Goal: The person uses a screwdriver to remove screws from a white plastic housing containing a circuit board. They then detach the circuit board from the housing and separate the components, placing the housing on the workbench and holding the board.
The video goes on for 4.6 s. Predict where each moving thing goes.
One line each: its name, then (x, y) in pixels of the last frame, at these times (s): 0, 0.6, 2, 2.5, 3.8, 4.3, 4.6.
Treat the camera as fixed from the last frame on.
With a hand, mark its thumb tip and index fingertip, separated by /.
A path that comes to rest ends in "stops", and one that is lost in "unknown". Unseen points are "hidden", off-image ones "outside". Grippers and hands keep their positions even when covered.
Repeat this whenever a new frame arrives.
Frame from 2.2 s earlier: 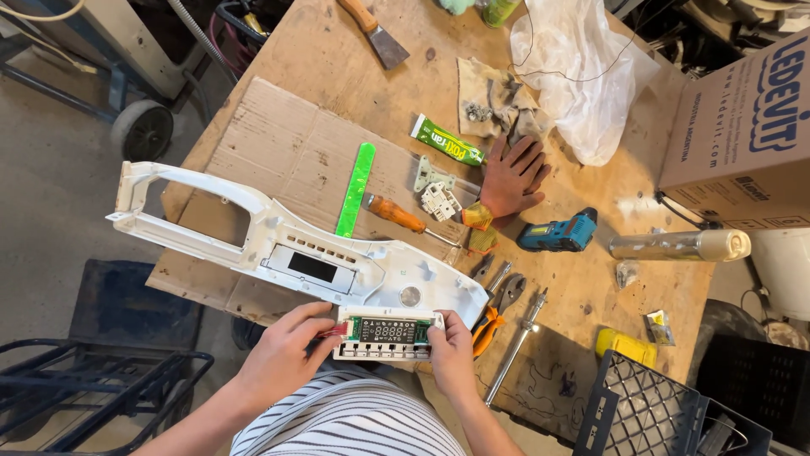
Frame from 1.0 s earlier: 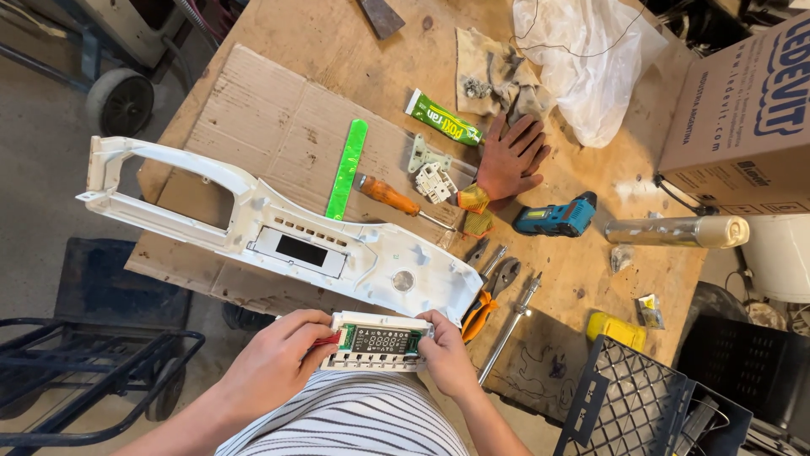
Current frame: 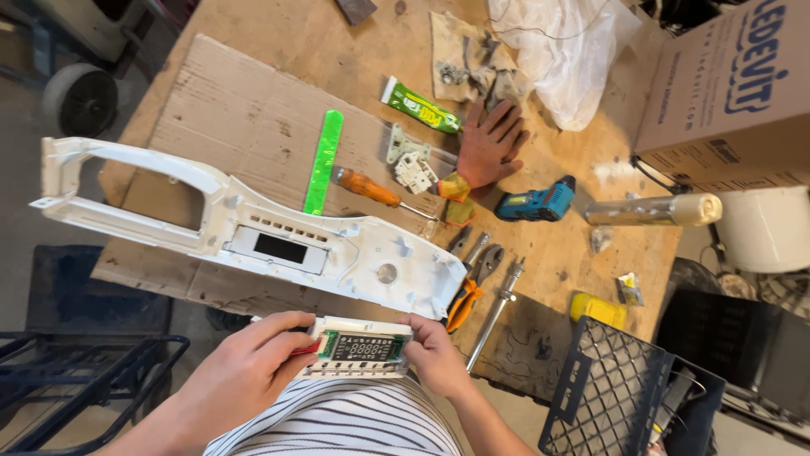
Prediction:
small white plastic housing with buttons: (361, 350) (364, 356) (380, 355) (374, 350) (368, 342) (365, 341) (367, 348)
green display circuit board with red wires: (363, 347) (368, 352) (380, 358) (377, 355) (372, 342) (368, 341) (370, 347)
left hand: (309, 361)/(309, 342) (319, 372)/(327, 344) (329, 389)/(336, 363) (318, 375)/(313, 357) (318, 339)/(316, 325) (324, 342)/(309, 330) (322, 352)/(308, 338)
right hand: (407, 347)/(387, 330) (405, 344)/(391, 336) (417, 353)/(403, 337) stops

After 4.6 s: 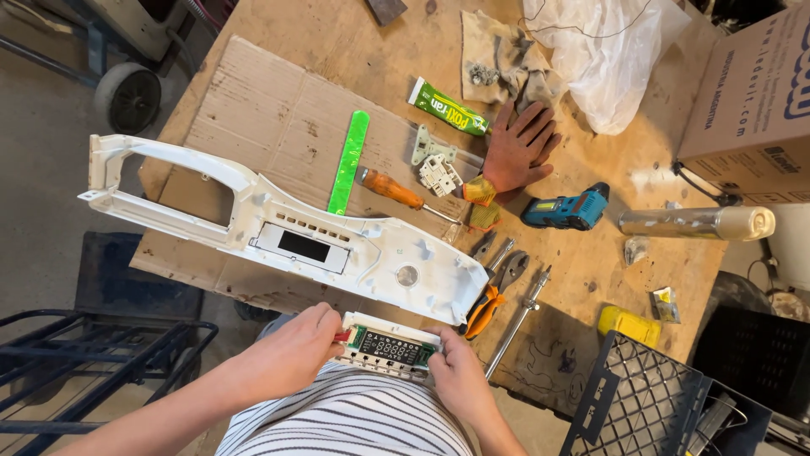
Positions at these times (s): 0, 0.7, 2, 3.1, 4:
green display circuit board with red wires: (389, 347) (384, 339) (380, 333) (378, 337) (387, 333)
left hand: (342, 351)/(328, 336) (343, 338)/(326, 327) (354, 313)/(350, 302) (354, 315)/(345, 308) (354, 308)/(350, 296)
right hand: (434, 355)/(423, 332) (430, 345)/(416, 325) (376, 303)/(385, 316) (374, 304)/(374, 316) (384, 304)/(384, 311)

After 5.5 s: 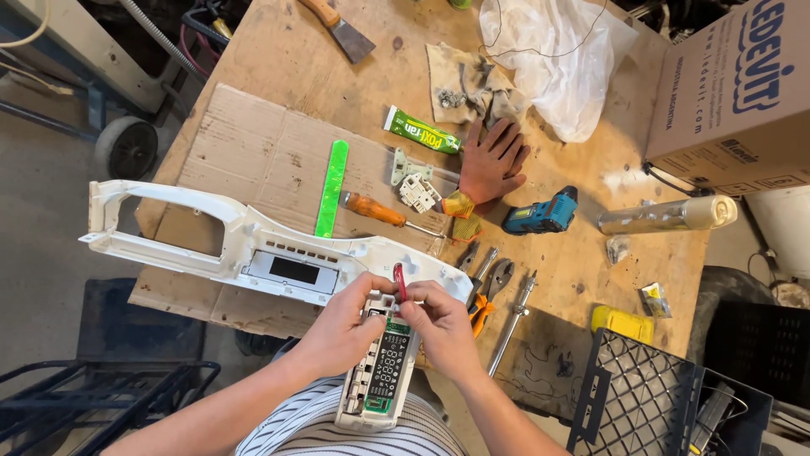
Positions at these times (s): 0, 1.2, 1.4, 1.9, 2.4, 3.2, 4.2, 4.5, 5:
small white plastic housing with buttons: (378, 362) (366, 374) (367, 372) (367, 376) (371, 372) (367, 356) (375, 337) (390, 302) (418, 279)
green display circuit board with red wires: (387, 366) (368, 376) (367, 375) (369, 379) (373, 374) (376, 357) (386, 348) (402, 322) (425, 298)
left hand: (379, 319)/(394, 291) (365, 329)/(374, 306) (362, 327)/(373, 306) (363, 328)/(373, 311) (354, 332)/(379, 310) (371, 278)/(386, 277) (369, 274)/(386, 269) (374, 339)/(370, 295) (380, 308)/(363, 257)
right hand: (408, 304)/(400, 298) (376, 319)/(376, 310) (375, 321)/(375, 314) (376, 325)/(377, 321) (380, 323)/(380, 320) (398, 304)/(399, 305) (410, 307)/(411, 307) (438, 294)/(434, 290) (498, 300)/(497, 294)

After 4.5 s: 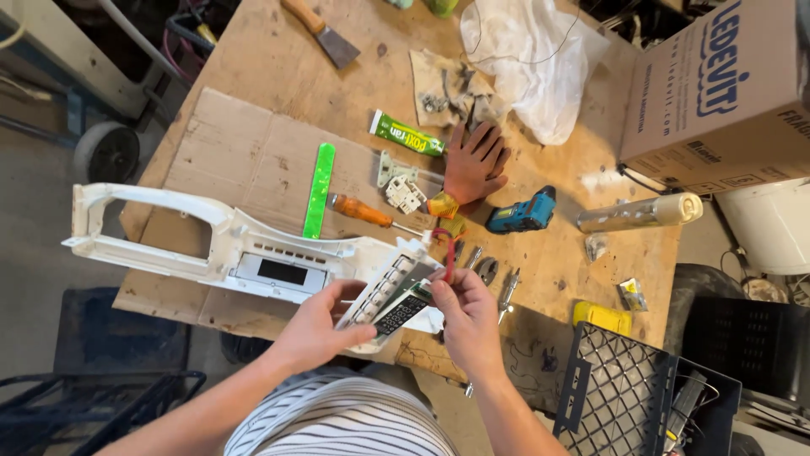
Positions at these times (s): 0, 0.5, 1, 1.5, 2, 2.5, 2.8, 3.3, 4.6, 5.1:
small white plastic housing with buttons: (387, 295) (416, 271) (418, 282) (420, 284) (411, 279) (413, 281) (413, 277) (421, 277) (444, 279) (447, 284)
green display circuit board with red wires: (400, 314) (423, 290) (421, 298) (419, 306) (410, 308) (411, 307) (413, 305) (422, 300) (441, 307) (442, 309)
left hand: (373, 331)/(367, 289) (379, 300)/(362, 251) (367, 306)/(367, 239) (365, 304)/(372, 252) (363, 297)/(359, 256) (369, 297)/(359, 258) (368, 297)/(359, 257) (374, 297)/(369, 257) (389, 298)/(382, 259) (391, 297)/(385, 258)
right hand: (435, 286)/(431, 282) (493, 290)/(492, 285) (478, 310)/(485, 306) (476, 324)/(485, 316) (458, 327)/(474, 322) (450, 324)/(460, 307) (449, 320)/(457, 302) (446, 313)/(457, 293) (458, 322)/(467, 301) (460, 317)/(466, 297)

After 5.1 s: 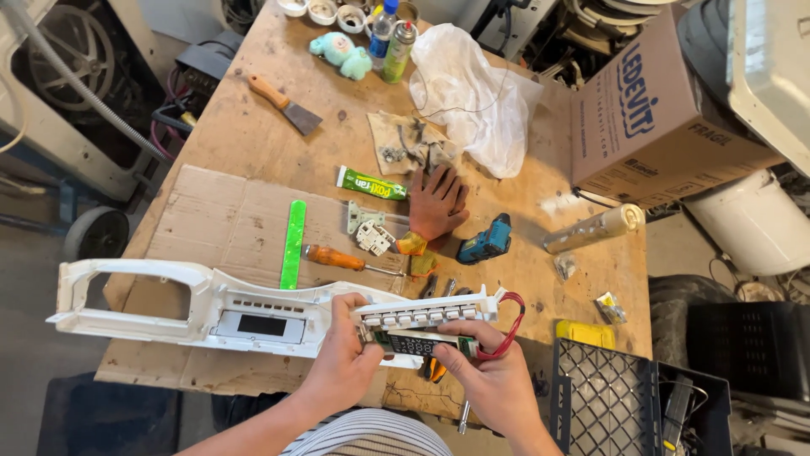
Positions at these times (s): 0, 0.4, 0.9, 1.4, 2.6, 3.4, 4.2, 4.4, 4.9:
left hand: (374, 341)/(365, 304) (378, 346)/(366, 308) (380, 350)/(369, 310) (384, 350)/(376, 311) (382, 349)/(383, 308) (384, 346)/(388, 307) (382, 339)/(386, 310) (384, 339)/(388, 311) (382, 341)/(395, 306)
right hand: (439, 350)/(442, 330) (437, 340)/(441, 329) (439, 341)/(443, 329) (449, 336)/(453, 325) (448, 340)/(450, 319) (443, 351)/(452, 321) (451, 346)/(453, 328) (452, 348)/(456, 329) (441, 346)/(448, 325)

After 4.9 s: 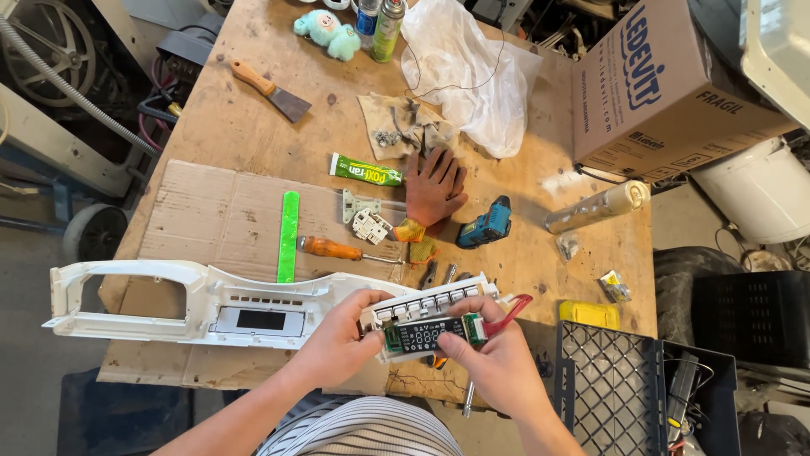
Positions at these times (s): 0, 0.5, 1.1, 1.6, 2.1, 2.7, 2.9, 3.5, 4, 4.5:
small white plastic housing with buttons: (430, 315) (431, 303) (436, 293) (437, 308) (431, 301) (424, 317) (422, 321) (413, 340) (376, 308) (253, 313)
green display circuit board with red wires: (430, 333) (439, 329) (448, 314) (448, 320) (497, 321) (566, 354) (575, 355) (573, 352) (554, 341) (508, 354)
left hand: (380, 336)/(394, 301) (386, 329)/(389, 300) (392, 330)/(390, 306) (391, 329)/(395, 304) (380, 327)/(384, 301) (371, 334)/(373, 302) (368, 336)/(370, 304) (354, 344)/(346, 307) (326, 337)/(313, 293) (234, 370)/(228, 317)
right hand: (440, 341)/(447, 320) (458, 326)/(465, 309) (466, 312)/(470, 289) (465, 315)/(462, 295) (518, 320)/(523, 297) (591, 358)/(598, 334) (600, 360)/(609, 336) (598, 356)/(612, 324) (581, 350)/(595, 326) (568, 340)/(536, 332)

